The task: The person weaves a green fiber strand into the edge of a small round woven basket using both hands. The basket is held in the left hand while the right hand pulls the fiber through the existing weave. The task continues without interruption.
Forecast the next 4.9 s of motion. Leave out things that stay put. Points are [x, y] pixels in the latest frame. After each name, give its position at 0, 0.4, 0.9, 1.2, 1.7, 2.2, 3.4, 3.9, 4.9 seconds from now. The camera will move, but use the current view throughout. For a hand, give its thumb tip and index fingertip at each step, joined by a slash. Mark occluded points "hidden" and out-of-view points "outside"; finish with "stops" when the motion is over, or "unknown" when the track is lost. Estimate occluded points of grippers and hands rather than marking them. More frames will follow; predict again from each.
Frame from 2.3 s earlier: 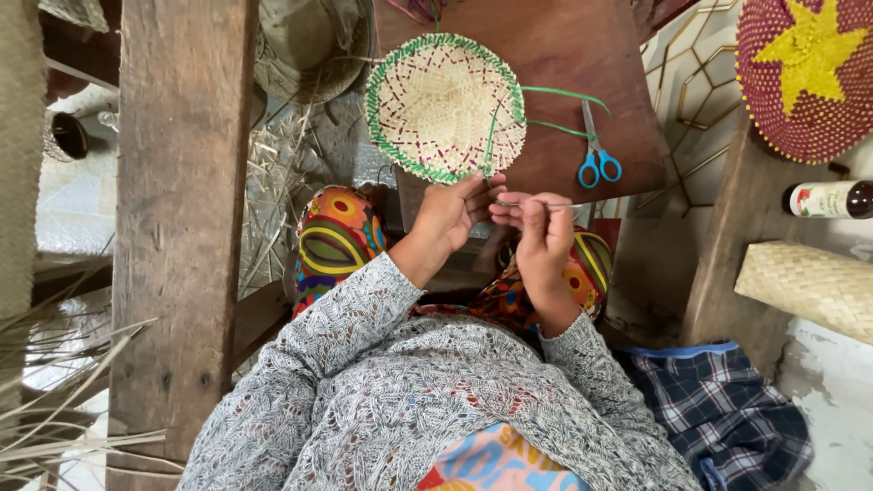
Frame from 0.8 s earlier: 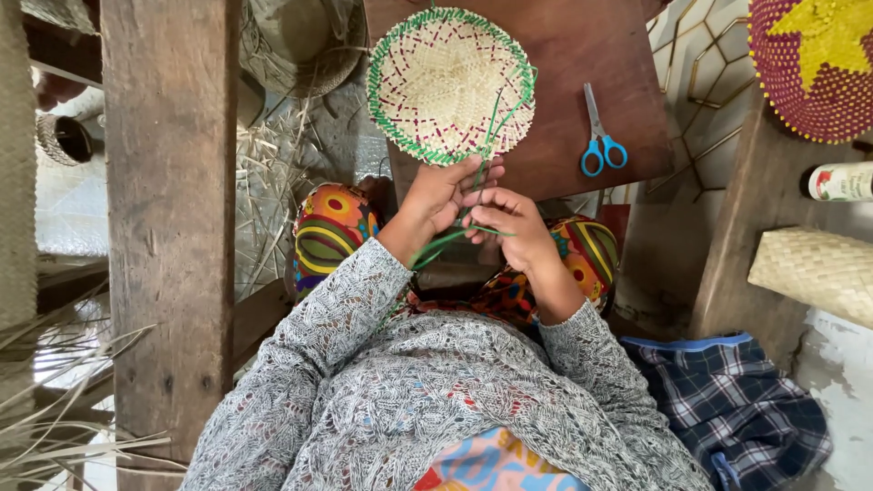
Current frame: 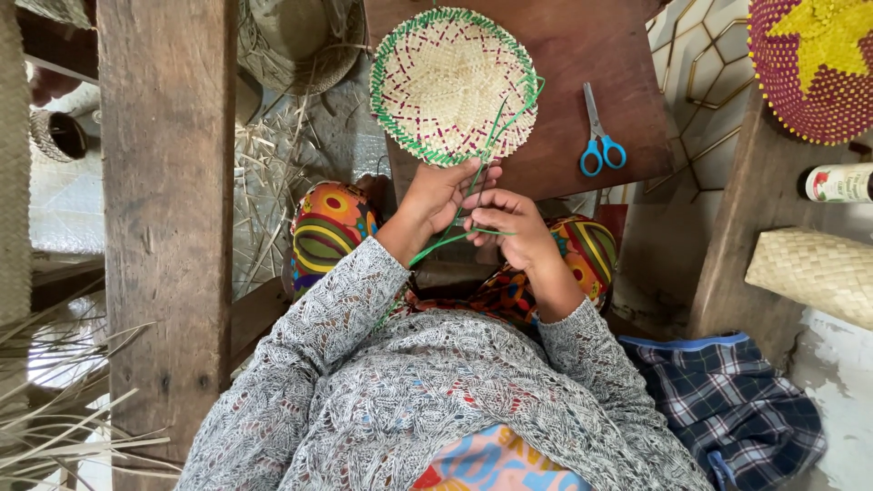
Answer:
small round woven basket: [454, 87] [458, 90] [454, 90] [455, 89] [459, 88] [459, 89] [463, 94] [463, 95] [471, 101]
green fiber strand: [442, 243] [446, 247] [447, 241] [452, 239] [458, 235] [441, 235] [493, 284] [489, 312] [490, 316]
left hand: [480, 161]/[483, 160] [491, 167]/[487, 163] [486, 166]/[481, 159] [486, 168]/[478, 156] [487, 166]/[482, 164] [485, 157]/[483, 153] [478, 172]/[464, 177] [485, 169]/[476, 168] [477, 181]/[470, 178]
right hand: [473, 213]/[470, 204] [473, 206]/[471, 197] [482, 203]/[478, 197] [487, 197]/[483, 191] [495, 183]/[496, 181] [413, 299]/[413, 295] [483, 154]/[490, 159] [489, 154]/[493, 158] [490, 174]/[495, 173]

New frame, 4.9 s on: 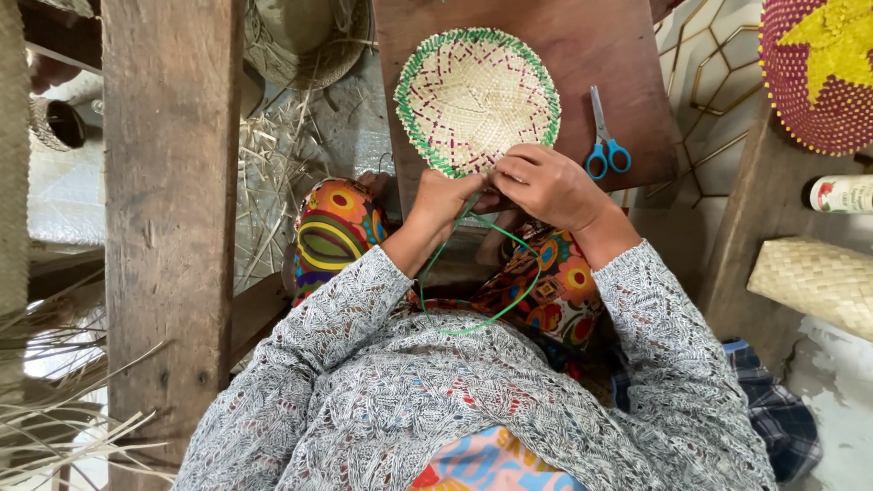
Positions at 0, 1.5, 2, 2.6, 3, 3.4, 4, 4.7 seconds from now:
small round woven basket: [477, 104] [465, 96] [470, 102] [493, 111] [496, 113] [495, 112] [506, 100] [500, 116]
green fiber strand: [491, 321] [460, 271] [460, 268] [463, 274] [492, 285] [478, 280] [484, 298] [489, 305]
left hand: [481, 183]/[473, 181] [489, 163]/[481, 170] [486, 165]/[482, 174] [490, 182]/[483, 173] [496, 179]/[489, 169] [490, 178]/[482, 178] [498, 213]/[497, 182] [486, 171]/[483, 192]
right hand: [496, 179]/[500, 178] [442, 236]/[449, 247] [434, 252]/[439, 260] [431, 256]/[437, 263] [496, 258]/[491, 251] [512, 171]/[511, 164] [521, 169]/[521, 162] [525, 175]/[529, 169]

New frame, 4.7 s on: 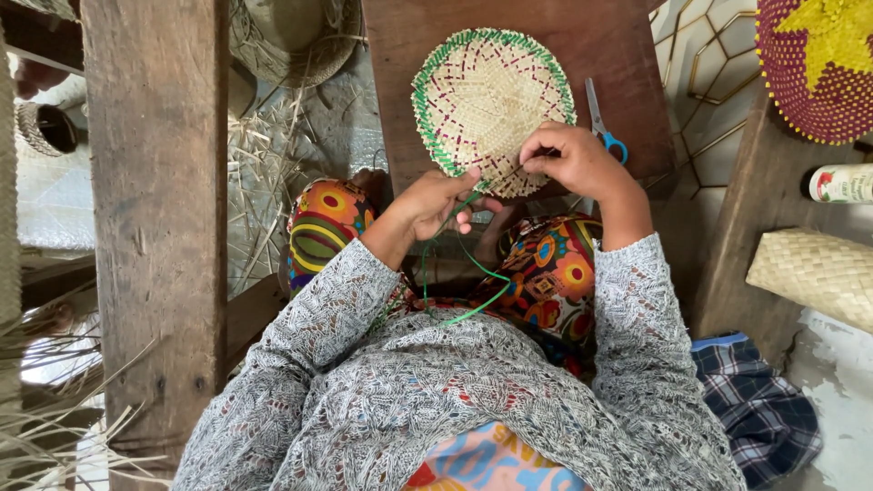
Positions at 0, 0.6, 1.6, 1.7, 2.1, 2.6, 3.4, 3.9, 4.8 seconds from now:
small round woven basket: [494, 112] [497, 117] [489, 123] [487, 123] [476, 115] [477, 115] [476, 115] [478, 112] [479, 120]
green fiber strand: [487, 303] [406, 249] [555, 135] [542, 150] [522, 126] [529, 105] [522, 116] [509, 134] [522, 142]
left hand: [480, 168]/[478, 189] [476, 173]/[479, 195] [479, 198]/[479, 205] [478, 197]/[477, 204] [473, 190]/[471, 187] [476, 187]/[472, 190] [479, 190]/[475, 174] [464, 191]/[461, 180] [474, 191]/[472, 173]
right hand: [520, 171]/[524, 165] [526, 193]/[535, 177] outside/[750, 13] [698, 48]/[663, 44] [547, 123]/[550, 127] [545, 133]/[548, 135] [525, 144]/[530, 148] [529, 149]/[536, 151] [554, 154]/[547, 123]

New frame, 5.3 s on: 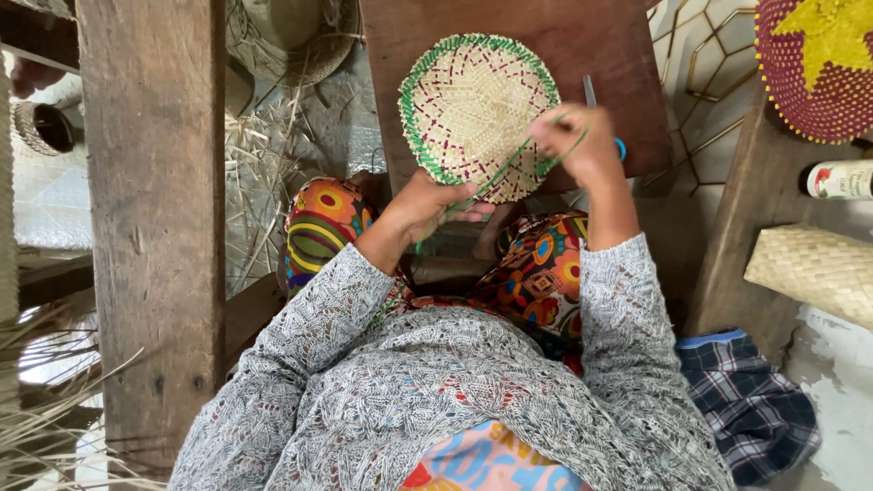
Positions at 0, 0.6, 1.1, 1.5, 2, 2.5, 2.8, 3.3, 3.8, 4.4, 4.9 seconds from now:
small round woven basket: [479, 117] [481, 115] [482, 112] [483, 111] [480, 110] [478, 109] [479, 111] [478, 105] [471, 102] [466, 94] [483, 100]
green fiber strand: [518, 153] [559, 113] [577, 94] [577, 98] [553, 111] [563, 100] [571, 111] [565, 96] [621, 79] [614, 99] [521, 117]
left hand: [479, 189]/[480, 177] [474, 168]/[464, 190] [476, 171]/[479, 178] [478, 170]/[483, 177] [477, 174]/[480, 174] [480, 178]/[482, 174] [478, 179]/[482, 180] [477, 170]/[479, 175] [479, 178]/[480, 179] [464, 172]/[473, 173] [472, 172]/[482, 175]
right hand: [532, 129]/[532, 124] [519, 215]/[517, 206] [485, 172]/[486, 168] [489, 188]/[489, 191] [544, 183]/[535, 180] [533, 122]/[539, 129] [594, 87]/[597, 105] [486, 209]/[498, 204] [485, 182]/[491, 180] [475, 172]/[474, 172] [517, 121]/[525, 132]

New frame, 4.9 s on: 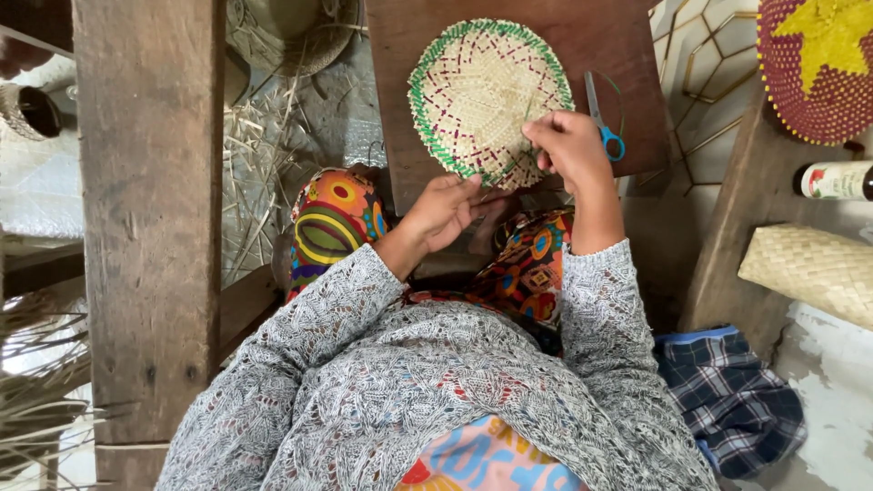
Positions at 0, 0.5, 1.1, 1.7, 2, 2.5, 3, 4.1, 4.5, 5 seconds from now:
small round woven basket: [491, 105] [492, 108] [495, 111] [461, 98] [462, 100] [462, 98] [447, 97] [444, 89] [443, 85] [446, 93]
green fiber strand: [529, 123] [527, 148] [538, 139] [508, 139] [510, 136] [508, 87] [496, 116] [502, 121] [451, 217] [466, 191]
left hand: [478, 177]/[489, 180] [474, 186]/[483, 187] [489, 190]/[460, 214] [475, 178]/[478, 181] [477, 181]/[480, 180] [478, 177]/[483, 177] [479, 171]/[478, 181] [469, 164]/[468, 181] [466, 162]/[476, 168] [479, 172]/[476, 172]
right hand: [526, 127]/[533, 138] [537, 130]/[542, 137] [549, 108]/[567, 130] [518, 155]/[515, 159] [515, 131]/[520, 139] [492, 154]/[504, 151] [466, 201]/[463, 204] [471, 178]/[467, 170] [401, 381]/[382, 387] [453, 227]/[451, 210]

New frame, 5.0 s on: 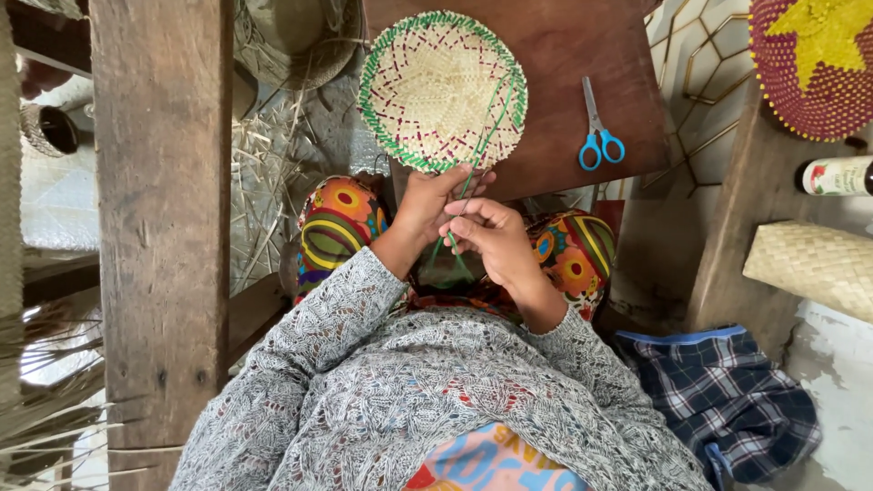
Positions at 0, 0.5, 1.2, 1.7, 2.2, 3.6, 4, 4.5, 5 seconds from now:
small round woven basket: [442, 93] [449, 93] [449, 95] [454, 96] [453, 96] [463, 95] [471, 101] stops
green fiber strand: [464, 188] [478, 163] [479, 160] [485, 159] [486, 159] [492, 152] [497, 159] [503, 156] [509, 152]
left hand: [475, 169]/[474, 170] [474, 176]/[479, 176] [472, 169]/[472, 167] [483, 175]/[475, 184] [474, 176]/[468, 186] [493, 163]/[480, 167] [494, 168]/[480, 165] [493, 157]/[476, 152] [475, 174]/[468, 175]
right hand: [451, 224]/[449, 207] [450, 221]/[449, 211] [451, 223]/[449, 215] [454, 217]/[454, 208] [458, 215]/[458, 207] [459, 213]/[456, 208] [465, 204]/[467, 198] [519, 188]/[519, 185] [472, 225]/[468, 208]

